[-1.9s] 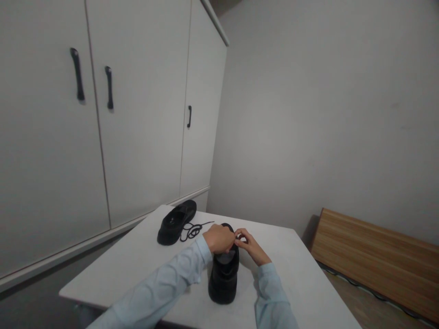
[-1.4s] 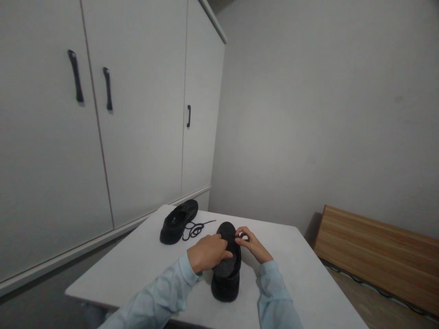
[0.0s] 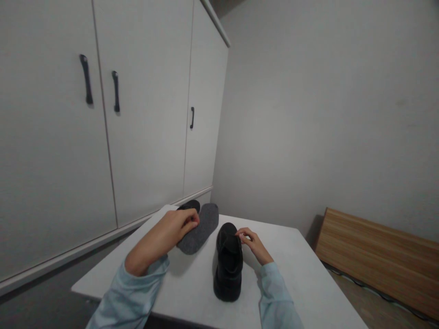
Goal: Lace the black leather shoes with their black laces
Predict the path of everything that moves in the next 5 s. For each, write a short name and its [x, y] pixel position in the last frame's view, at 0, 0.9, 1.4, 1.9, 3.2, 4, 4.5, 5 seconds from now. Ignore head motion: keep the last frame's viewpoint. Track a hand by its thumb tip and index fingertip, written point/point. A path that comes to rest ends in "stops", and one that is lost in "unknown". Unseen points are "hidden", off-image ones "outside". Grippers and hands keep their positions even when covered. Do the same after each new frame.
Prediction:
black leather shoe: [228, 261] [228, 261] [229, 256] [228, 254] [204, 220] [205, 220] [201, 220] [197, 223]
gray insole: [200, 229] [201, 227] [189, 229] stops
left hand: [199, 222]/[199, 227] [194, 236]/[196, 233] [239, 282]/[238, 257] [235, 283]/[238, 267] [203, 231]/[206, 221] [204, 235]/[207, 225] [202, 233]/[206, 218] [228, 249]/[233, 241]
right hand: [240, 235]/[236, 236] [238, 238]/[237, 236] [237, 237]/[236, 236] [244, 237]/[242, 234] [243, 246]/[238, 244] [242, 246]/[238, 244] [242, 246]/[238, 244] [236, 245]/[236, 250]

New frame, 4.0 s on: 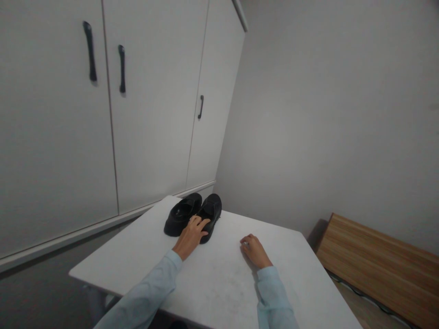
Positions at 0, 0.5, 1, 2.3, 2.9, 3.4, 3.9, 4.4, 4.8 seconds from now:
black leather shoe: [209, 216] [205, 216] [201, 219] [201, 219] [204, 217] [205, 215] [233, 233] [241, 251] [238, 256]
left hand: [207, 231]/[211, 221] [205, 229]/[210, 214] [232, 249]/[238, 241] [227, 244]/[231, 245] [205, 226]/[207, 217] [208, 224]/[213, 218] [238, 253]/[241, 246] [250, 276]/[250, 264] [245, 260]/[249, 260]
right hand: [245, 246]/[240, 243] [245, 245]/[241, 243] [239, 245]/[239, 250] [242, 262]/[236, 260] [244, 260]/[239, 257] [246, 257]/[241, 256] [253, 245]/[249, 239] [249, 246]/[250, 232] [247, 247]/[250, 234]

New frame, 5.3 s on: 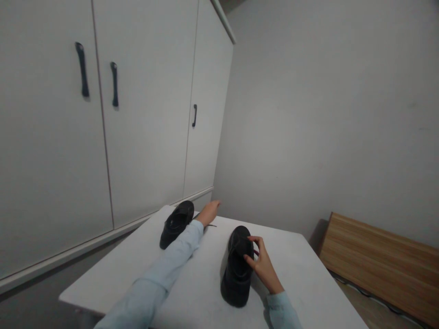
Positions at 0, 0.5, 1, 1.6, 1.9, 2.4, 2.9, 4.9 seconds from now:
black leather shoe: [238, 266] [238, 266] [237, 266] [235, 270] [247, 274] [246, 280] [245, 286] [236, 279]
gray insole: [199, 230] [203, 227] [201, 232] [213, 227] [230, 280] [224, 293] [227, 290] hidden
left hand: [216, 208]/[221, 205] [204, 218]/[208, 215] [206, 213]/[208, 214] [214, 186]/[219, 189] [238, 229]/[245, 231] [244, 260]/[242, 264] [241, 266]/[240, 268] [257, 265]/[255, 262]
right hand: [246, 256]/[250, 241] [246, 258]/[250, 241] [246, 261]/[243, 245] [245, 250]/[242, 249] [245, 248]/[240, 248] [245, 246]/[241, 247] stops

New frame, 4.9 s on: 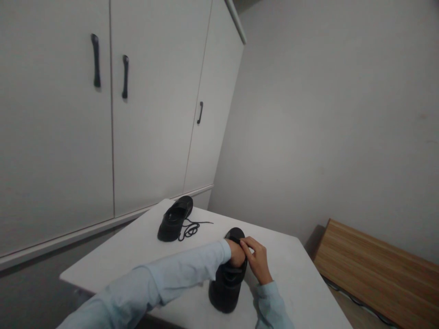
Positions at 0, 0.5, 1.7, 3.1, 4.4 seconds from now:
black leather shoe: [228, 275] [234, 264] [229, 269] stops
black shoelace: [191, 229] [191, 229] [188, 230] [191, 238] [196, 238]
left hand: [250, 264]/[249, 260] [233, 313]/[235, 278] [206, 224]/[210, 225] [223, 235]/[224, 237] [227, 233]/[229, 236]
right hand: [242, 242]/[237, 244] [242, 242]/[237, 243] [242, 252]/[231, 250] [238, 240]/[229, 237] [233, 237]/[230, 238]

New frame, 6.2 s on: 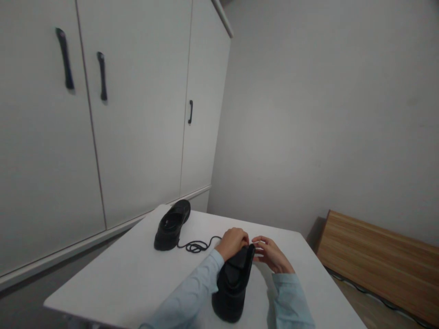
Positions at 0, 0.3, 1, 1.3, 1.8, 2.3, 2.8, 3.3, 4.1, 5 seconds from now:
black shoelace: [197, 246] [197, 246] [197, 246] [197, 246] [195, 246] [200, 246] [201, 250] [217, 244] [252, 242] [241, 211]
left hand: [246, 243]/[249, 244] [248, 244]/[249, 245] [247, 244]/[250, 244] [247, 243]/[252, 239] [240, 233]/[243, 232] unknown
right hand: [254, 245]/[254, 241] [253, 245]/[253, 242] [251, 239]/[252, 245] [249, 241]/[250, 252] [250, 247]/[253, 252] [256, 244]/[258, 248] [270, 230]/[271, 237] [280, 225]/[277, 229] [251, 232]/[252, 237] [243, 254]/[242, 232]

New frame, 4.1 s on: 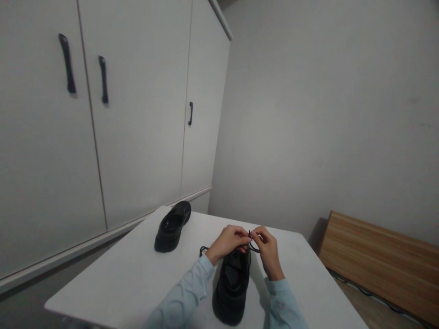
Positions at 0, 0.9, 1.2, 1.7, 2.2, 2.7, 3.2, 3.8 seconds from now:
black shoelace: [252, 243] [240, 212] [246, 198] [249, 192] [234, 205] [225, 216] [214, 258] [215, 258]
left hand: [254, 240]/[250, 241] [249, 188]/[245, 187] [256, 165]/[253, 166] [261, 149]/[260, 149] [239, 166]/[238, 166] [231, 184]/[230, 184] [225, 237]/[226, 237] [227, 245]/[228, 243]
right hand: [251, 232]/[252, 238] [243, 255]/[242, 233] [244, 256]/[242, 233] [244, 257]/[241, 236] [244, 255]/[243, 232] [242, 246]/[240, 237] [238, 248]/[235, 246] [233, 248]/[231, 246]

